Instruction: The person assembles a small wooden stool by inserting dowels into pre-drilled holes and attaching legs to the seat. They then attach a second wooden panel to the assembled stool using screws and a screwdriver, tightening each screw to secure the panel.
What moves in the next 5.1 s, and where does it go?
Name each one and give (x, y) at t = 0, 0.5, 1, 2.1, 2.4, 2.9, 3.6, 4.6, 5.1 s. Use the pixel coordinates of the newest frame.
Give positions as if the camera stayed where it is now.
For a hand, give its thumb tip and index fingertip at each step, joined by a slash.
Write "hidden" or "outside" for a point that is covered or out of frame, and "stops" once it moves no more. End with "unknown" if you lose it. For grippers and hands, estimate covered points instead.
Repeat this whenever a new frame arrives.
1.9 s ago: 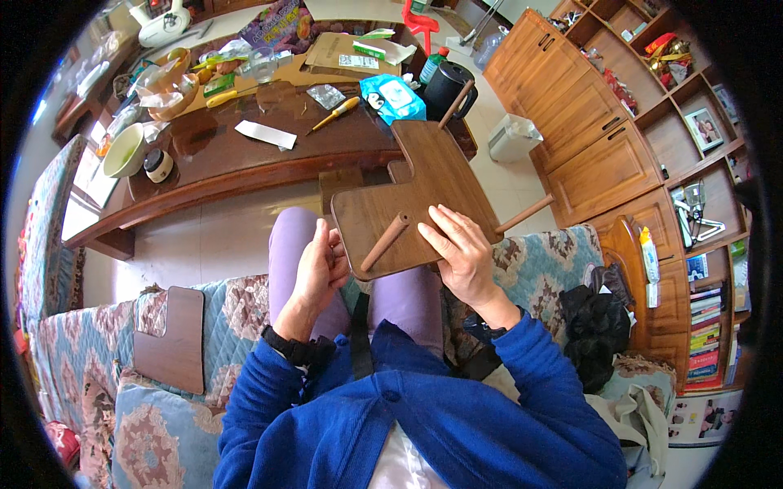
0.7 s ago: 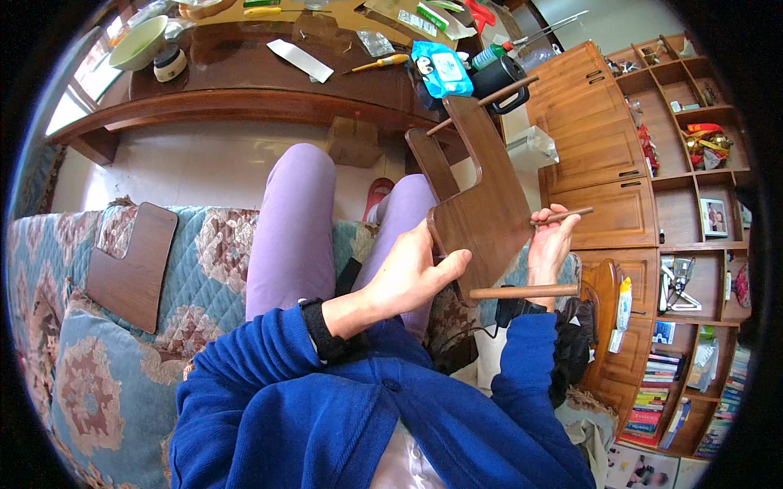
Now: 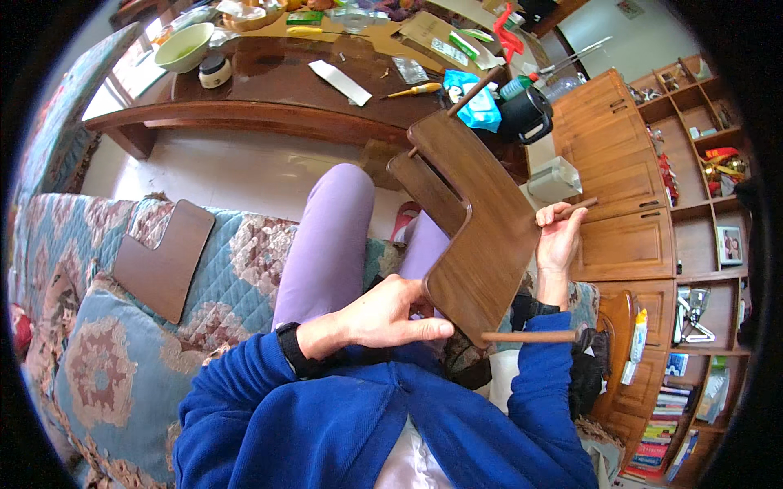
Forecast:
wooden stool assembly with dowel legs: (492, 220) (453, 207) (454, 210) (388, 225) (400, 214) (410, 207) (440, 206) (424, 204) (369, 141)
left hand: (449, 335)/(444, 306) (304, 207)/(319, 207) (316, 176)/(326, 171) (237, 282)/(230, 283) (232, 279)/(227, 280) (231, 281)/(225, 281) (229, 256)/(227, 255) (395, 234)/(404, 228) (374, 180)/(377, 180)
right hand: (587, 210)/(557, 209) (556, 178)/(514, 178) (533, 184)/(502, 179) (476, 268)/(455, 251) (476, 259)/(457, 237) (485, 251)/(455, 239) (481, 258)/(460, 248) (464, 255)/(461, 235) (444, 140)/(438, 133)

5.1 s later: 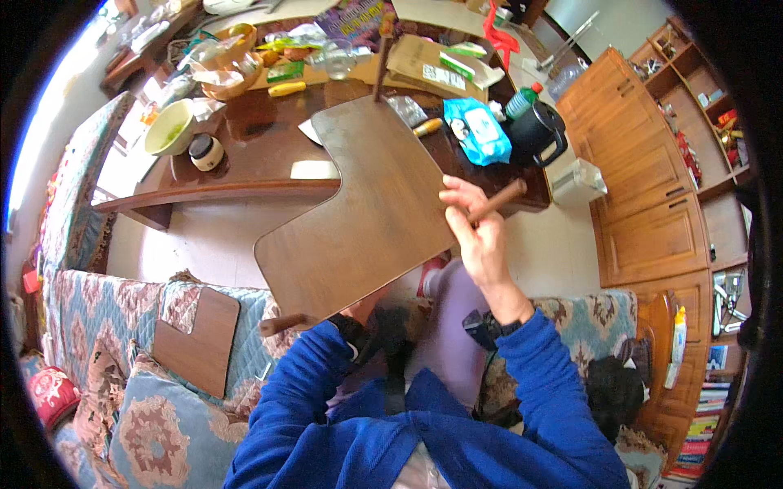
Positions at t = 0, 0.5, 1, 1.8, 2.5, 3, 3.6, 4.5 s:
wooden stool assembly with dowel legs: (373, 214) (301, 146) (300, 132) (303, 136) (302, 140) (348, 150) (415, 283) (396, 292)
L-shaped wooden panel: (203, 345) (203, 345) (203, 345) (203, 345) (203, 345) (203, 345) (205, 335) (207, 320)
left hand: (388, 247)/(391, 244) (327, 203)/(335, 201) (292, 196)/(306, 192) (268, 193)/(304, 177) (280, 192)/(311, 180) (197, 320)/(191, 318) (198, 342)/(178, 365) (184, 331)/(185, 335)
right hand: (448, 210)/(442, 201) (343, 105)/(343, 107) (322, 87)/(314, 83) (331, 91)/(325, 100) (330, 98)/(327, 102) (403, 107)/(384, 114) (470, 244)/(460, 241) (453, 270)/(446, 262)

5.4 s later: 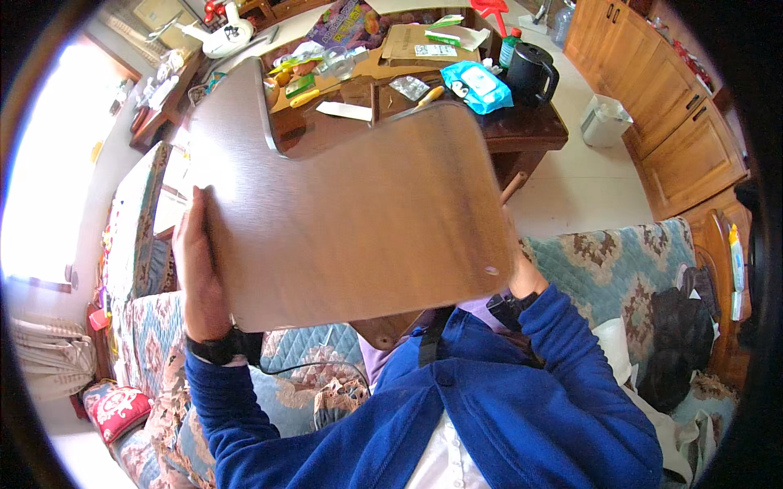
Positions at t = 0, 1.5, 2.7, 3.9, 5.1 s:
wooden stool assembly with dowel legs: (389, 330) (417, 273) (347, 259) stops
L-shaped wooden panel: (324, 226) (342, 215) (385, 218) (420, 183) (421, 241)
left hand: (195, 193)/(219, 189) (239, 198)/(258, 188) (447, 199)/(406, 180) (276, 238)/(306, 224) (305, 289)/(304, 267)
right hand: (466, 203)/(460, 202) (447, 239)/(450, 225) (470, 201)/(450, 181) (478, 241)/(463, 233) (444, 178)/(433, 139)

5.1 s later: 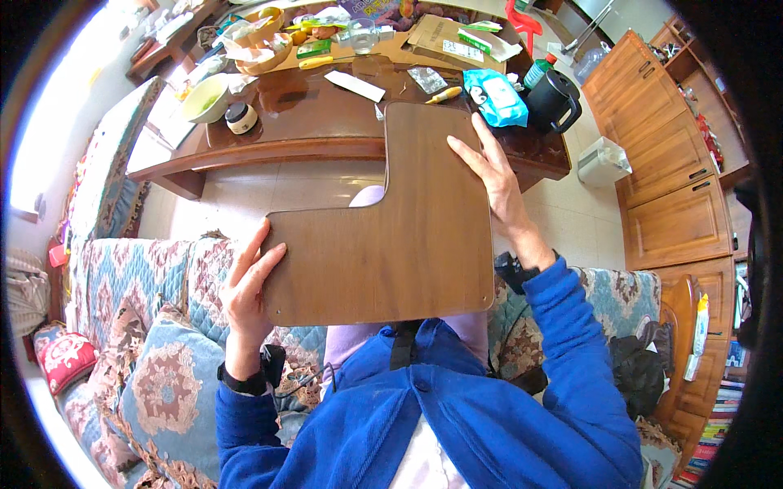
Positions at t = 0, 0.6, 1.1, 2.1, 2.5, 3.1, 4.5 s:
L-shaped wooden panel: (416, 244) (414, 229) (393, 213) (373, 237) (378, 236) (378, 213) (392, 212)
brass screw: hidden hidden hidden (402, 92) (400, 103) (341, 193) (447, 272)
left hand: (277, 269)/(281, 245) (255, 269)/(288, 246) (258, 267)/(276, 261) (246, 297)/(256, 286) (237, 288)/(255, 268) (267, 261)/(282, 251) (247, 245)/(260, 234)
right hand: (450, 183)/(450, 140) (459, 181)/(469, 141) (432, 151)/(424, 122) (410, 92)/(407, 91) (403, 99)/(407, 99) (370, 163)/(354, 169) (458, 271)/(461, 264)

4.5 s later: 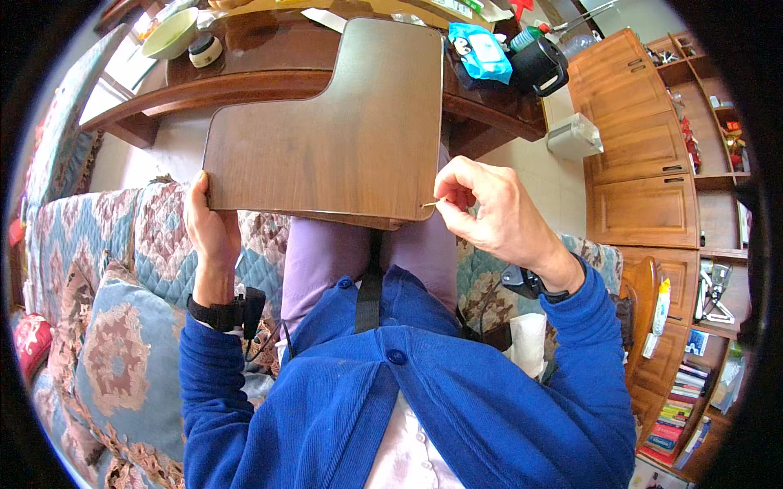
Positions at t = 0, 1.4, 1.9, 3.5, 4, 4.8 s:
wooden stool assembly with dowel legs: (373, 222) (373, 222) (373, 222) (373, 222) (373, 222) (404, 151)
L-shaped wooden panel: (361, 147) (372, 149) (360, 142) (374, 144) (374, 136) (413, 115)
brass screw: (431, 204) (407, 239) (418, 219) (431, 203) stops
small metal hex key: hidden hidden hidden (435, 275) (436, 209) hidden
left hand: (197, 178)/(212, 166) (203, 175)/(215, 162) (208, 173)/(223, 159) (421, 282)/(423, 276) (335, 218)/(363, 123) (360, 162)/(409, 144)
right hand: (442, 204)/(447, 196) (434, 237)/(425, 229) (434, 214)/(437, 210) (428, 297)/(415, 266) (460, 189)/(437, 199) (387, 214)/(381, 191)

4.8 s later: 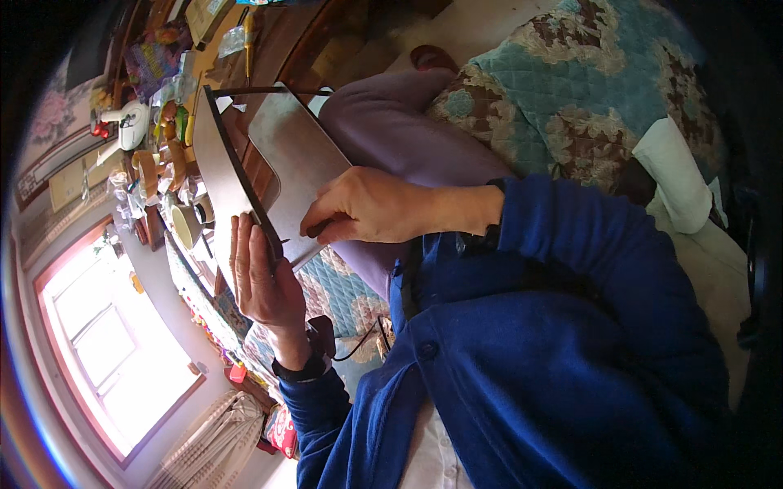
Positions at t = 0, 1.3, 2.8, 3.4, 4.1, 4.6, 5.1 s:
wooden stool assembly with dowel legs: (300, 165) (299, 135) hidden hidden hidden (265, 302) (265, 302)
L-shaped wooden panel: (235, 196) (240, 200) (247, 231) (242, 233) (240, 236) (232, 248) (235, 239)
small metal hex key: hidden hidden (335, 224) (318, 212) (315, 220) (321, 226) (314, 216)
left hand: (268, 245)/(254, 219) (299, 232)/(292, 210) (391, 267)/(371, 265) (338, 244)/(310, 238) (336, 243)/(308, 239) (306, 247)/(288, 245) (280, 248)/(273, 245)
right hand: (323, 244)/(306, 231) (333, 234)/(319, 217) (331, 245)/(344, 235) (325, 213)/(323, 204) (330, 217)/(316, 215) (336, 229)/(324, 221) (327, 221)/(325, 211)

